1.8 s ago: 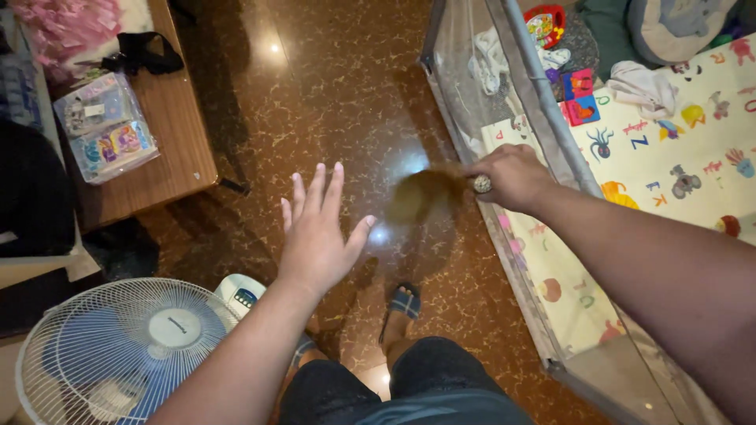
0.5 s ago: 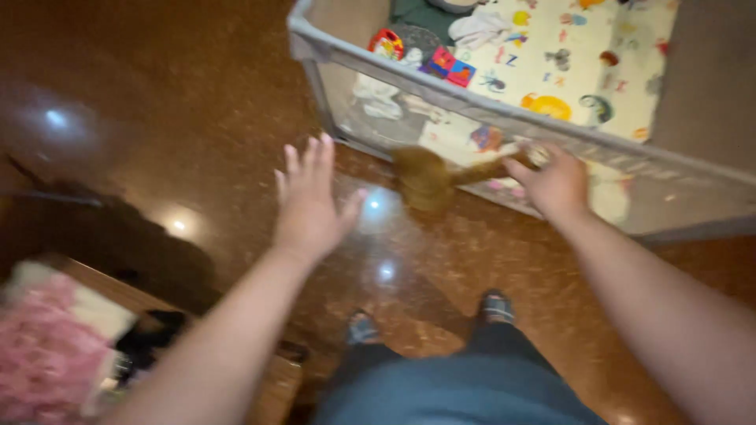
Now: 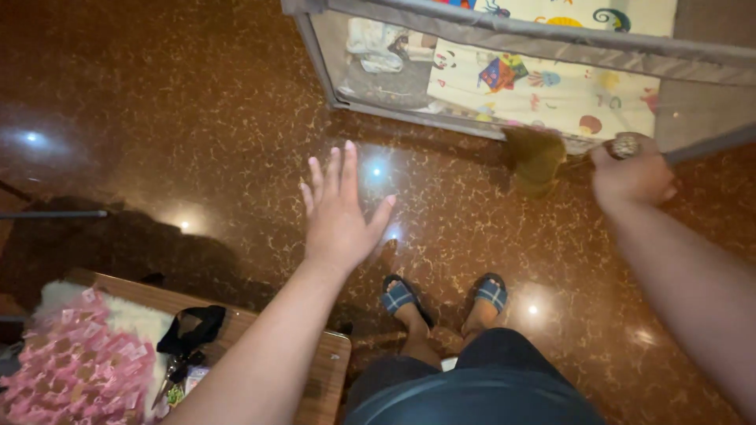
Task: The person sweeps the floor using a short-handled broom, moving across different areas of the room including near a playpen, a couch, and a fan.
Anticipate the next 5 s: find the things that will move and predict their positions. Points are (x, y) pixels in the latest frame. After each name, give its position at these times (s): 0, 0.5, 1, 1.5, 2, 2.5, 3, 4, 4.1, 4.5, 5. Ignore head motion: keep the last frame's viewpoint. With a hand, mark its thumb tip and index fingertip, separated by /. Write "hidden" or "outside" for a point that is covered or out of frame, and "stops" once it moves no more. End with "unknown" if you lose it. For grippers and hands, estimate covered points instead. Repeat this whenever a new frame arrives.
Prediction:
short-handled brown grass broom: (555, 161) (411, 177) (450, 147) (366, 203) (356, 140) (328, 131) (242, 94) (254, 36) (238, 14) (224, 89) (241, 236)
left hand: (392, 200)/(344, 143) (371, 220)/(324, 167) (340, 228)/(287, 186) (329, 235)/(273, 198) (303, 220)/(242, 191) (271, 184)/(203, 173) (273, 131)/(206, 160) (299, 156)/(254, 197) (292, 144)/(243, 183) (268, 138)/(214, 174) (251, 238)/(203, 285)
right hand: (593, 149)/(629, 140) (443, 171)/(457, 162) (489, 158)/(509, 144) (383, 190)/(395, 178) (403, 126)/(417, 113) (360, 88)/(373, 80) (262, 59)/(243, 46) (263, 23)/(251, 10) (250, 1)/outside (225, 29)/(212, 19) (233, 233)/(219, 224)

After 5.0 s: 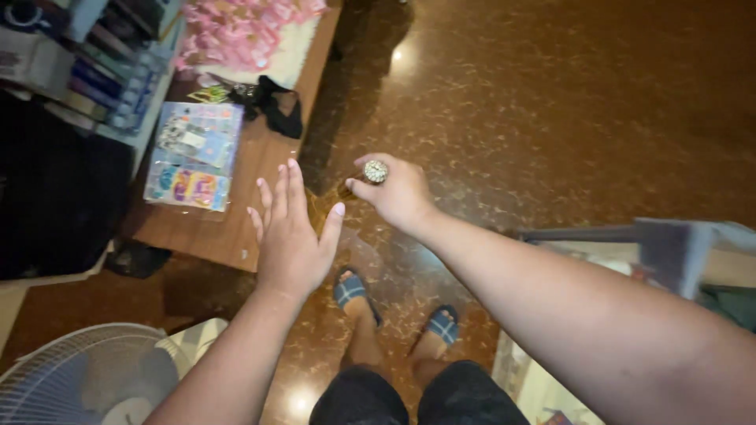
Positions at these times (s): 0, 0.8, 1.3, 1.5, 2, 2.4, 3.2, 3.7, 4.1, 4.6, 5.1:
short-handled brown grass broom: (348, 188) (515, 130) (353, 145) (315, 133) (343, 106) (438, 65) (432, 53) (618, 21) (557, 39) (612, 96) outside
left hand: (341, 209)/(288, 162) (310, 165)/(266, 110) (304, 150)/(259, 93) (276, 154)/(230, 102) (247, 172)/(199, 126) (273, 139)/(228, 91) (375, 54)/outside (495, 12)/outside outside (554, 8)/outside outside
right hand: (351, 181)/(363, 163) (542, 135)/(567, 124) (386, 142)/(390, 125) (304, 144)/(316, 130) (360, 112)/(378, 104) (449, 66)/(470, 57) (465, 58)/(479, 50) (643, 48)/(666, 41) (648, 53)/(656, 51) (641, 103)/(658, 99) outside

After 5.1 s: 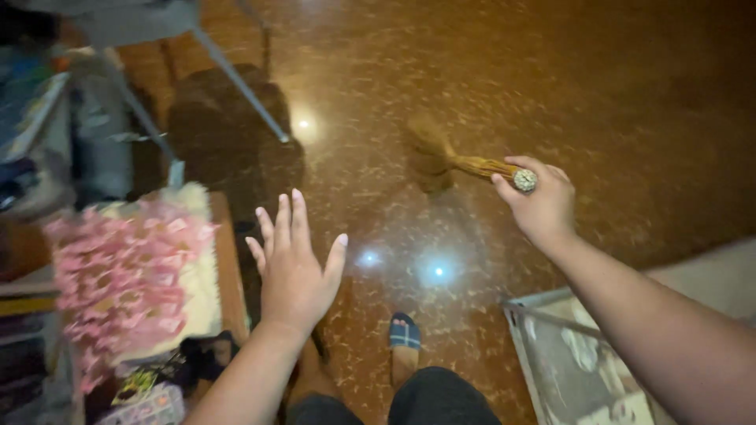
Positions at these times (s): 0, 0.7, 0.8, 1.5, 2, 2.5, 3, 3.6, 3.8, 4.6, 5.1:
short-handled brown grass broom: (456, 162) (133, 151) (138, 156) (334, 140) (303, 161) (418, 152) (468, 74) (551, 111) (593, 102) (675, 46) (583, 122)
left hand: (344, 240)/(291, 193) (115, 202)/(46, 172) (107, 202)/(43, 173) (186, 196)/(149, 155) (243, 170)/(218, 115) (341, 134)/(311, 80) (412, 111)/(383, 64) (477, 116)/(457, 64) (526, 103)/(516, 44) (653, 46)/(697, 2) (646, 139)/(692, 114)
right hand: (496, 176)/(511, 159) (163, 134)/(180, 121) (166, 136)/(185, 127) (361, 143)/(380, 131) (352, 178)/(371, 163) (436, 157)/(451, 144) (487, 110)/(501, 94) (557, 140)/(572, 129) (618, 123)/(641, 115) (725, 25)/outside (663, 92)/(693, 121)

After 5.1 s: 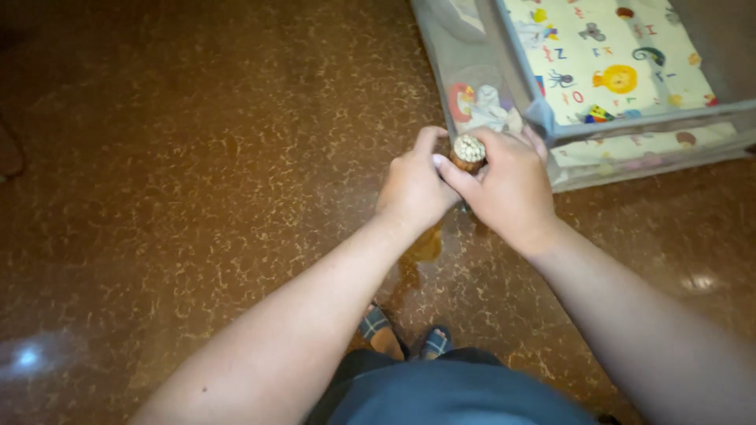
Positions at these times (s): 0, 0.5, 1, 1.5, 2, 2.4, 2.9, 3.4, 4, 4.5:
short-handled brown grass broom: (442, 215) (480, 260) (503, 272) (414, 223) (298, 153) (345, 152) (349, 188) (240, 121) (405, 114) (381, 78)
left hand: (467, 176)/(444, 138) (510, 217)/(481, 195) (471, 243)/(459, 225) (401, 215)/(386, 191) (296, 158)/(283, 151) (333, 155)/(322, 147) (322, 175)/(310, 175) (247, 126)/(231, 121) (386, 107)/(372, 94) (363, 81)/(349, 83)
right hand: (439, 165)/(462, 147) (527, 240)/(529, 213) (532, 242)/(536, 226) (474, 228)/(482, 217) (419, 196)/(429, 190) (421, 181)/(431, 176) (432, 166)/(443, 162) (429, 159)/(439, 155) (454, 107)/(460, 101) (483, 69)/(485, 67)

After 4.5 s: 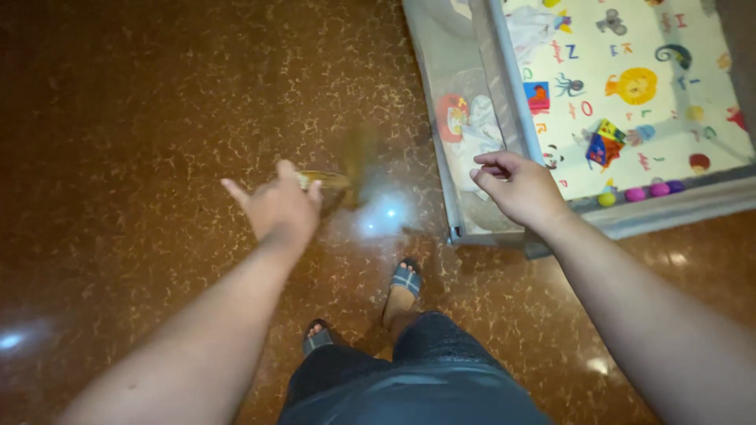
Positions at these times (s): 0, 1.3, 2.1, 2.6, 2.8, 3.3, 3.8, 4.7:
short-handled brown grass broom: (339, 181) (353, 131) (337, 102) (152, 72) (188, 41) outside outside outside
left hand: (314, 188)/(296, 189) (328, 134)/(304, 123) (280, 97)/(261, 94) (155, 81)/(125, 70) (174, 42)/(149, 34) outside outside outside
right hand: (475, 176)/(479, 163) (460, 142)/(465, 134) (412, 68)/(420, 59) (375, 37)/(387, 30) (380, 23)/(389, 15) outside outside outside

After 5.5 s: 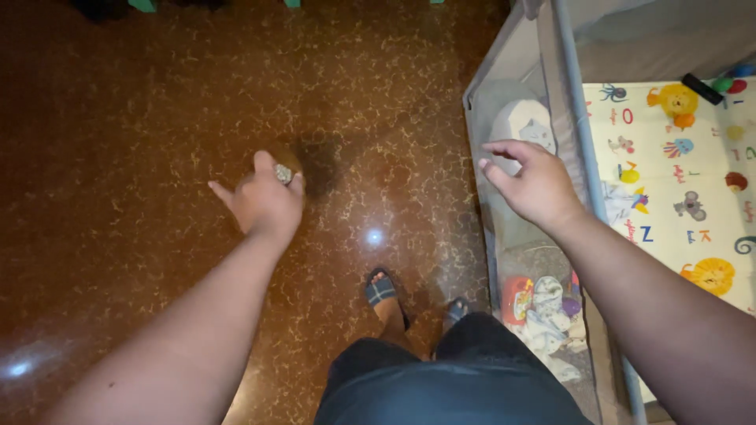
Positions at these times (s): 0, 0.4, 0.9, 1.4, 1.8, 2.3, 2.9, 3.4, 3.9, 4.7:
short-handled brown grass broom: (285, 175) (409, 134) (452, 121) (375, 51) (442, 26) (347, 3) outside outside outside outside
left hand: (298, 179)/(275, 171) (392, 132)/(372, 121) (431, 121)/(413, 110) (386, 65)/(364, 56) (405, 28)/(378, 21) outside outside outside outside outside
right hand: (484, 165)/(488, 146) (537, 122)/(539, 109) (572, 76)/(569, 66) (558, 22)/(555, 15) outside outside outside outside outside outside

